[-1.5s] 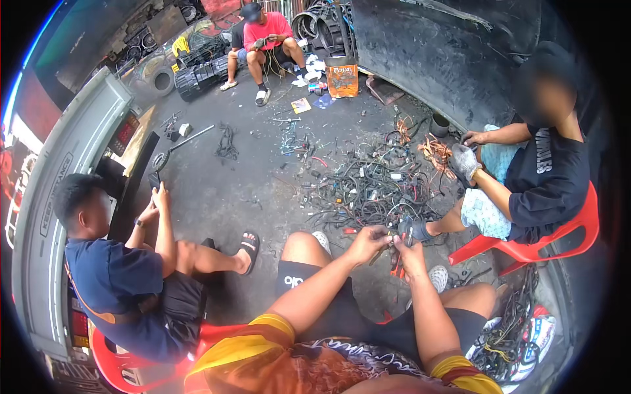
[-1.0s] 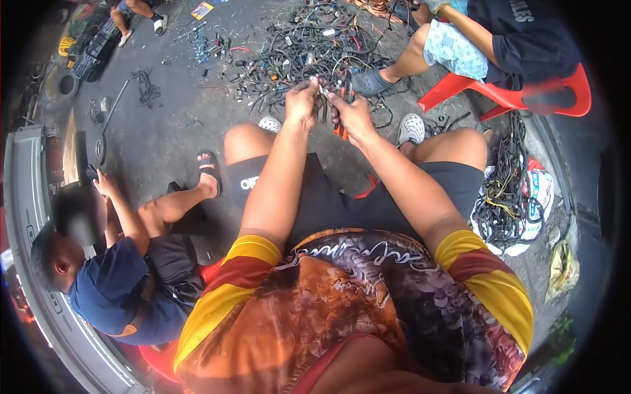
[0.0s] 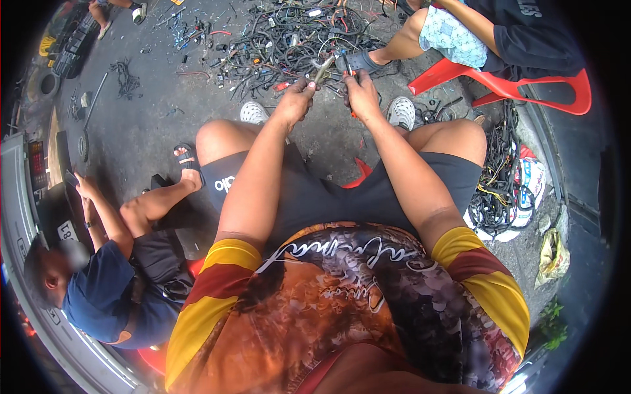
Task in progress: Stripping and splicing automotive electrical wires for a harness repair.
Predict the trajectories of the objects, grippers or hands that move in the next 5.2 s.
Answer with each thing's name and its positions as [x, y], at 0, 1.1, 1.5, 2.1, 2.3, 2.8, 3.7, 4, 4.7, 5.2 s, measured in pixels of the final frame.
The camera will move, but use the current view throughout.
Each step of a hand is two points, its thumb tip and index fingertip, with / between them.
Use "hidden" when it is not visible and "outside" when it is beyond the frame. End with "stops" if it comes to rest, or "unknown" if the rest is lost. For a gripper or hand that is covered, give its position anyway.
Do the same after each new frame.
short multi-strand wire bundle: [321, 72] [301, 107] [303, 110] [301, 108] [305, 109] [304, 116] [306, 110] [305, 111] [302, 104] [311, 110]
orange-handled cutter: [349, 81] [317, 108] [312, 111] [323, 106] [315, 113] [311, 117] [314, 110] [316, 111] [317, 107] [324, 109]
left hand: [314, 84]/[320, 91] [304, 105]/[304, 114] [302, 109]/[301, 121] [300, 111]/[302, 120] [305, 114]/[300, 116] [302, 123]/[297, 122] [304, 108]/[310, 115] [304, 110]/[307, 120] [304, 109]/[302, 117] [311, 113]/[312, 121]
right hand: [344, 74]/[346, 83] [317, 114]/[324, 111] [322, 120]/[320, 113] [327, 112]/[330, 111] [321, 119]/[321, 114] [324, 125]/[323, 120] [322, 119]/[322, 111] [324, 121]/[322, 113] [318, 110]/[322, 107] [331, 117]/[334, 115]

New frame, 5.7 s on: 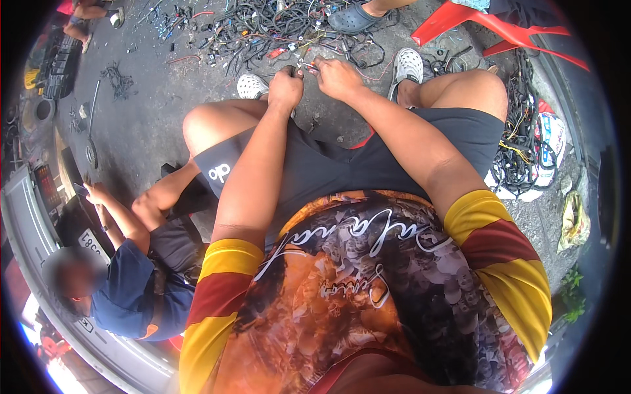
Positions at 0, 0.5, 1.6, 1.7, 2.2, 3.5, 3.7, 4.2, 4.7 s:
orange-handled cutter: [312, 66] [326, 55] [354, 60] [325, 60] [319, 66] [317, 72] [352, 62] [317, 73] [363, 70]
left hand: [300, 71]/[296, 75] [295, 70]/[291, 74] [307, 69]/[310, 78] [295, 68]/[300, 77] [309, 71]/[303, 75] [307, 82]/[301, 82] stops
right hand: [318, 72]/[320, 66] [326, 59]/[332, 55] [347, 69]/[351, 68] [326, 63]/[334, 63] [327, 72]/[329, 67] [334, 79]/[334, 75] [356, 71]/[361, 72] [320, 79]/[326, 77] [367, 78]/[368, 78]

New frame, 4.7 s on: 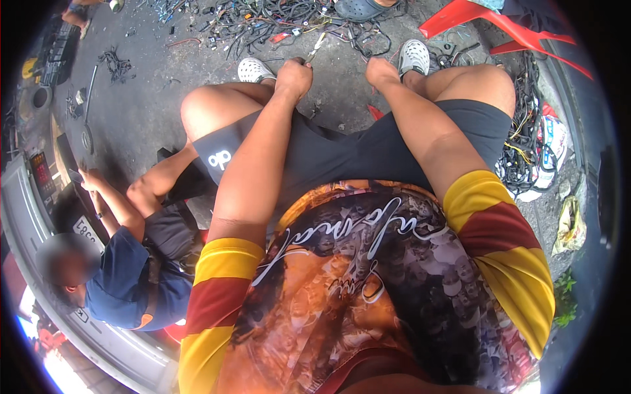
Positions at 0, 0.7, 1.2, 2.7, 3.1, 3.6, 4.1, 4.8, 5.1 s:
short multi-strand wire bundle: [311, 56] [302, 56] [302, 58] [303, 49] [305, 46] [297, 49] [312, 49] [316, 48] [296, 42]
orange-handled cutter: [366, 58] [314, 62] [352, 52] [329, 46] [319, 52] [337, 42] [331, 39] [346, 43] [339, 35]
left hand: [311, 65]/[305, 69] [302, 60]/[297, 65] [302, 67]/[299, 74] [299, 54]/[301, 61] [304, 50]/[310, 58] [297, 53]/[302, 62] [308, 56]/[305, 58] [311, 57]/[310, 61] [293, 50]/[300, 62]
right hand: [370, 67]/[371, 67] [322, 68]/[325, 62] [359, 60]/[358, 58] [330, 50]/[334, 47] [325, 58]/[327, 50] [341, 49]/[345, 46] [338, 44]/[339, 37] [350, 51]/[353, 47] [337, 38]/[343, 32]

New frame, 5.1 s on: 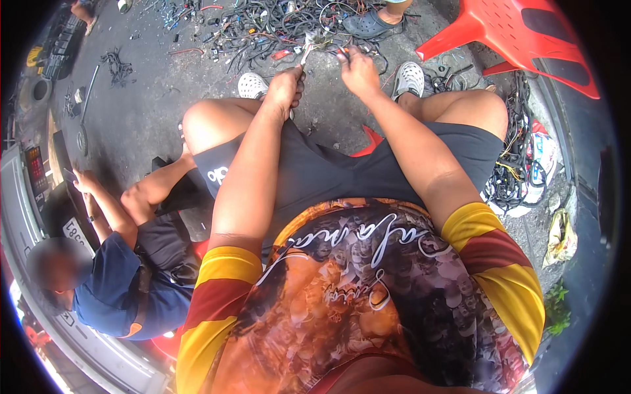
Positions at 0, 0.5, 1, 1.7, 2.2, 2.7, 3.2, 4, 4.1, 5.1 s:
short multi-strand wire bundle: [304, 59] [310, 57] [322, 61] [330, 64] [310, 57] [302, 50] [303, 47] [311, 36] [312, 36] [320, 48]
orange-handled cutter: [344, 55] [329, 60] [363, 66] [354, 66] [323, 62] [350, 43] [340, 59] [356, 59] [356, 54] [339, 50]
left hand: [300, 66]/[306, 79] [305, 64]/[313, 72] [317, 67]/[321, 79] [323, 66]/[324, 78] [309, 62]/[312, 71] [303, 56]/[310, 63] [293, 42]/[297, 36] [315, 47]/[314, 46] [315, 48]/[315, 47] [326, 50]/[328, 58]
right hand: [342, 58]/[348, 53] [327, 67]/[335, 59] [364, 72]/[369, 70] [355, 73]/[358, 72] [326, 68]/[329, 63] [341, 47]/[346, 45] [320, 67]/[328, 61] [351, 49]/[347, 44] [350, 45]/[346, 40] [352, 55]/[349, 46]

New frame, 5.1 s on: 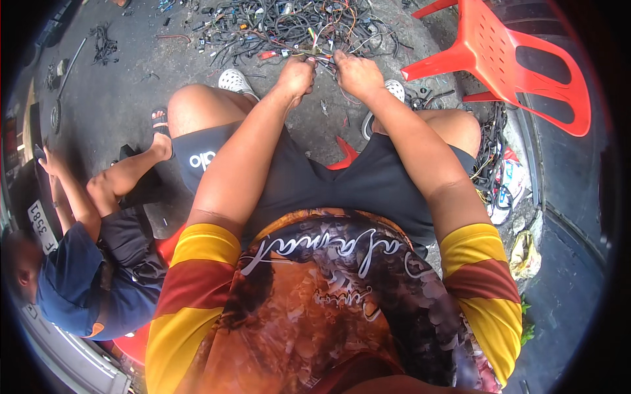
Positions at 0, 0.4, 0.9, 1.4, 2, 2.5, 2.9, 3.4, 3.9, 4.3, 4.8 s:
short multi-strand wire bundle: [313, 55] [300, 55] [308, 58] [309, 57] [307, 56] [310, 54] [304, 58] [314, 63] [307, 57] [309, 45] [316, 47]
orange-handled cutter: [330, 59] [313, 55] [321, 66] [323, 63] [343, 61] [325, 57] [317, 59] [326, 63] [317, 55] [341, 65] [332, 56]
left hand: [317, 58]/[319, 66] [300, 53]/[304, 61] [304, 61]/[311, 65] [314, 64]/[316, 68] [310, 67]/[314, 72] [313, 60]/[315, 66] [309, 62]/[311, 68] [318, 66]/[318, 73] [307, 59]/[308, 65] [304, 55]/[311, 63] [319, 58]/[323, 61]
right hand: [342, 67]/[340, 58] [326, 65]/[324, 56] [328, 76]/[331, 69] [334, 72]/[333, 64] [345, 67]/[348, 63] [337, 70]/[334, 59] [330, 70]/[328, 62] [329, 70]/[334, 70] [321, 61]/[325, 57] [331, 62]/[329, 62] [332, 63]/[340, 59]

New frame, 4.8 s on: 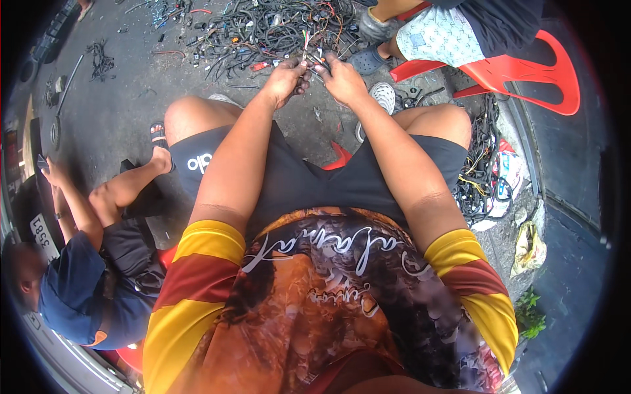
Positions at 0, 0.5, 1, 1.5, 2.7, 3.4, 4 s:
short multi-strand wire bundle: [304, 54] [306, 63] [299, 70] [296, 69] [286, 69] [293, 65] [306, 68]
orange-handled cutter: [319, 62] [319, 71] [307, 74] [310, 80] [303, 78] [316, 71] [336, 77]
left hand: [307, 64]/[311, 67] [313, 72]/[312, 76] [302, 74]/[302, 82] [300, 77]/[301, 84] [286, 75]/[286, 83] [292, 73]/[292, 82] [303, 76]/[303, 85]
right hand: [320, 68]/[327, 64] [332, 79]/[328, 69] [321, 82]/[318, 75] [316, 87]/[315, 80] [308, 85]/[312, 80] [319, 75]/[324, 71] [340, 79]/[343, 78]

